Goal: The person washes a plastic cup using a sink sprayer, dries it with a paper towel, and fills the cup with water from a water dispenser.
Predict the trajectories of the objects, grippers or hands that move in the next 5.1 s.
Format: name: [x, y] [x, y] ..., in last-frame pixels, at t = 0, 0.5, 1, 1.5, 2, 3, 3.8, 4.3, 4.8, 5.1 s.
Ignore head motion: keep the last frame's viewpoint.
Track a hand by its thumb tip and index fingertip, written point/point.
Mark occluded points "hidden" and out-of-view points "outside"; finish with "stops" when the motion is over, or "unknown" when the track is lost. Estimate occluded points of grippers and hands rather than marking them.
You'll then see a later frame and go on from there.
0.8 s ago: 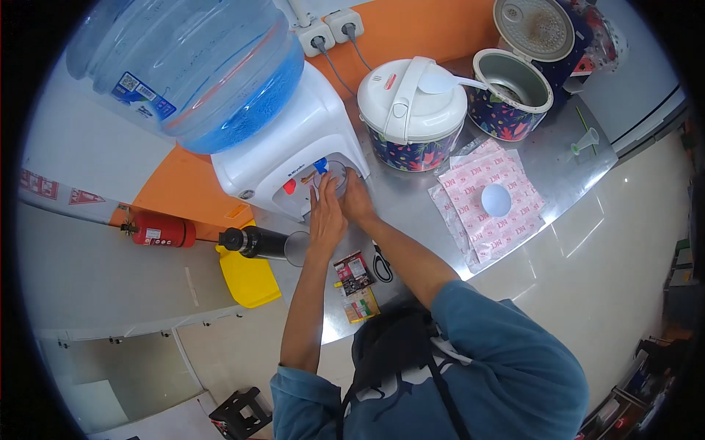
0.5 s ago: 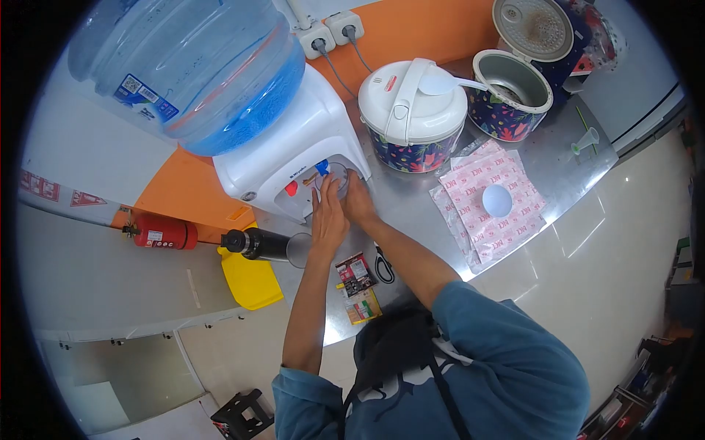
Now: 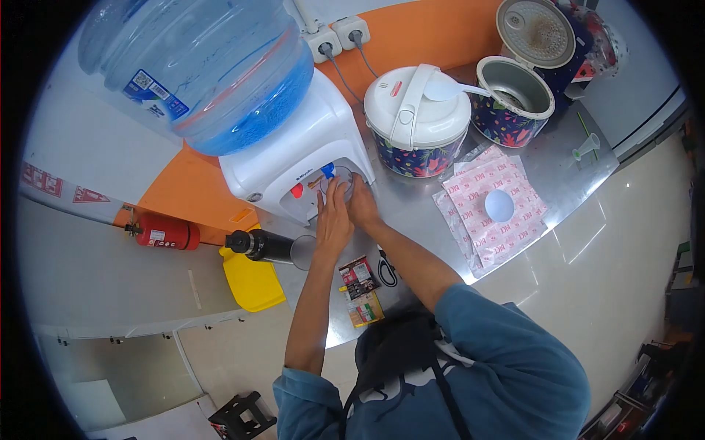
left hand: [342, 213]/[344, 183] [340, 214]/[343, 183] [343, 211]/[345, 184] [337, 215]/[344, 184] [313, 260]/[315, 233] [539, 320]/[544, 317] [585, 236]/[582, 237] [634, 211]/[633, 211] [647, 196]/[645, 197] [662, 171]/[661, 171]

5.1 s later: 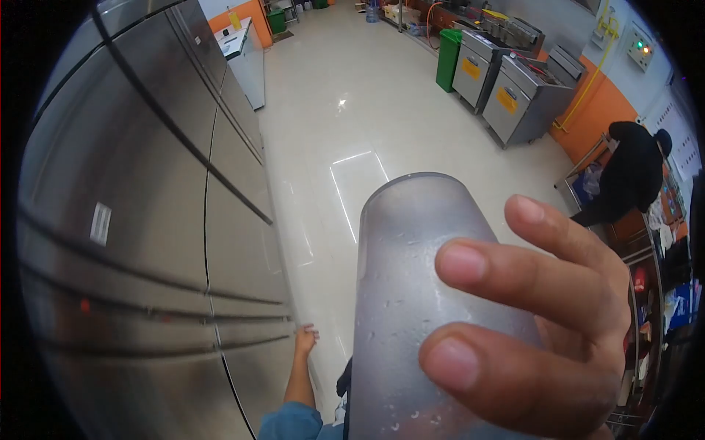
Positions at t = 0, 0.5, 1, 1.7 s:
translucent plastic cup: [433, 308] outside outside outside
left hand: [312, 333]/[313, 326] [308, 256]/[308, 258] [274, 156]/[275, 158] [276, 99]/[276, 101]
right hand: [445, 373]/[525, 315] [300, 1]/outside outside outside

